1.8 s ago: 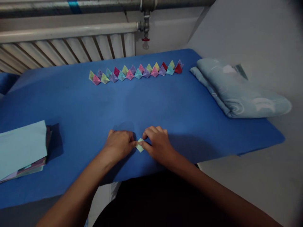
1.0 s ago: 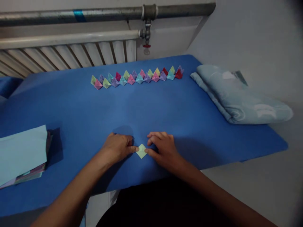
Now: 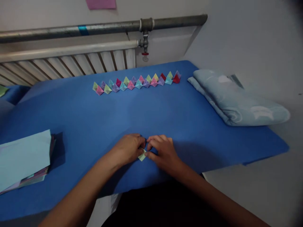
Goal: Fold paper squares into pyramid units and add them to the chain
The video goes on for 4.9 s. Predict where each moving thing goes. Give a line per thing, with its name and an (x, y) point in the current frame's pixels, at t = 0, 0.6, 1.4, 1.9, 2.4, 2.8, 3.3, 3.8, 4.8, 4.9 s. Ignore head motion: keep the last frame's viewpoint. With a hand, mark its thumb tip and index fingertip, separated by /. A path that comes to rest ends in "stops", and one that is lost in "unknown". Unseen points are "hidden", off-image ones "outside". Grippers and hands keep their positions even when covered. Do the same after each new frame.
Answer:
light green folded origami paper: (143, 155) (142, 157) (149, 147) (150, 151) (148, 156) stops
left hand: (141, 149)/(143, 150) (138, 151)/(140, 152) (147, 148)/(148, 142) (147, 153)/(150, 153) (143, 161)/(147, 159) (145, 158)/(146, 157) (144, 155)/(143, 160) (143, 154)/(142, 160) (141, 157)/(134, 157) (142, 157)/(134, 157)
right hand: (147, 151)/(148, 151) (158, 149)/(158, 148) (149, 150)/(152, 156) (154, 151)/(150, 150) (154, 159)/(150, 157) (154, 154)/(153, 157) (152, 152)/(153, 156) stops

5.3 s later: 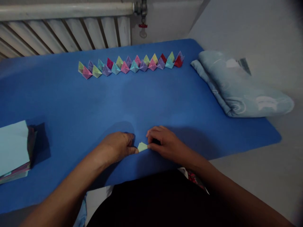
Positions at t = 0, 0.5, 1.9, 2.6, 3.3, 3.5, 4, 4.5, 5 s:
light green folded origami paper: (142, 147) (142, 148) (127, 104) (128, 108) stops
left hand: (138, 150)/(129, 149) (138, 150)/(129, 149) (122, 98)/(122, 99) (125, 109)/(128, 104) (126, 105)/(126, 108) (125, 105)/(126, 108) (128, 108)/(126, 104) (125, 105)/(127, 105) (122, 103)/(124, 106)
right hand: (149, 144)/(151, 146) (147, 146)/(149, 147) (134, 106)/(132, 108) (133, 110)/(129, 107) (132, 107)/(130, 109) (135, 105)/(133, 108) (137, 106)/(135, 108) stops

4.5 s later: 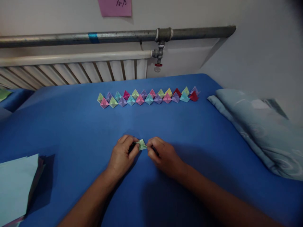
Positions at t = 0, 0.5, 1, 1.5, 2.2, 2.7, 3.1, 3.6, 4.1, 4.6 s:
light green folded origami paper: (142, 145) (141, 146) (141, 146) (140, 146) (139, 150) (143, 155) (143, 155) (143, 156) (143, 156) (140, 150)
left hand: (138, 143)/(140, 142) (135, 140)/(137, 144) (131, 140)/(133, 140) (139, 144)/(133, 139) (136, 146)/(138, 143) (140, 150)/(142, 146) (141, 150)/(141, 152) (140, 149)/(140, 152) (140, 149)/(139, 154) (138, 146)/(138, 143)
right hand: (151, 147)/(149, 151) (151, 149)/(149, 152) (152, 147)/(150, 151) (150, 147)/(148, 150) (148, 144)/(147, 148) (145, 149)/(141, 152) (145, 149)/(142, 151) (144, 148)/(142, 150) (144, 148)/(143, 151) (145, 145)/(145, 146)

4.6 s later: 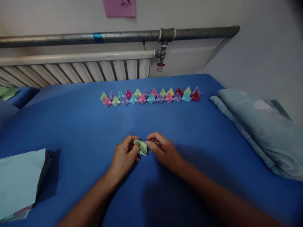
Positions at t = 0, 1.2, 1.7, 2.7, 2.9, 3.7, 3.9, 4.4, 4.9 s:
light green folded origami paper: (142, 148) (144, 143) (144, 148) (145, 152) (145, 153) (144, 154) (144, 152) (145, 149) (146, 149)
left hand: (140, 143)/(140, 141) (149, 147)/(144, 137) (144, 146)/(141, 139) (142, 145)/(145, 146) (142, 145)/(145, 145) (142, 144)/(144, 148) (142, 145)/(144, 146) (134, 147)/(138, 147) (141, 146)/(140, 143)
right hand: (147, 142)/(147, 144) (148, 143)/(146, 139) (150, 145)/(144, 141) (148, 145)/(144, 146) (148, 145)/(143, 147) (146, 145)/(144, 149) (147, 144)/(147, 149) (155, 143)/(152, 142) (151, 145)/(148, 138)

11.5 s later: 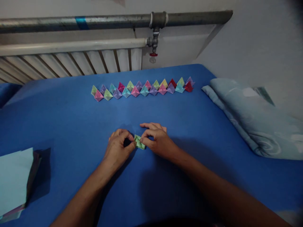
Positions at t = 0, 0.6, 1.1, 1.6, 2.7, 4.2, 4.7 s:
left hand: (133, 141)/(133, 141) (134, 142)/(134, 141) (135, 142)/(136, 142) (137, 142)/(136, 142) (134, 139)/(133, 139) (136, 135)/(134, 137) (135, 139)/(134, 137)
right hand: (141, 139)/(142, 143) (141, 140)/(141, 143) (143, 138)/(142, 144) (141, 139)/(142, 144) (145, 138)/(143, 134) (141, 135)/(139, 133) (143, 137)/(139, 133)

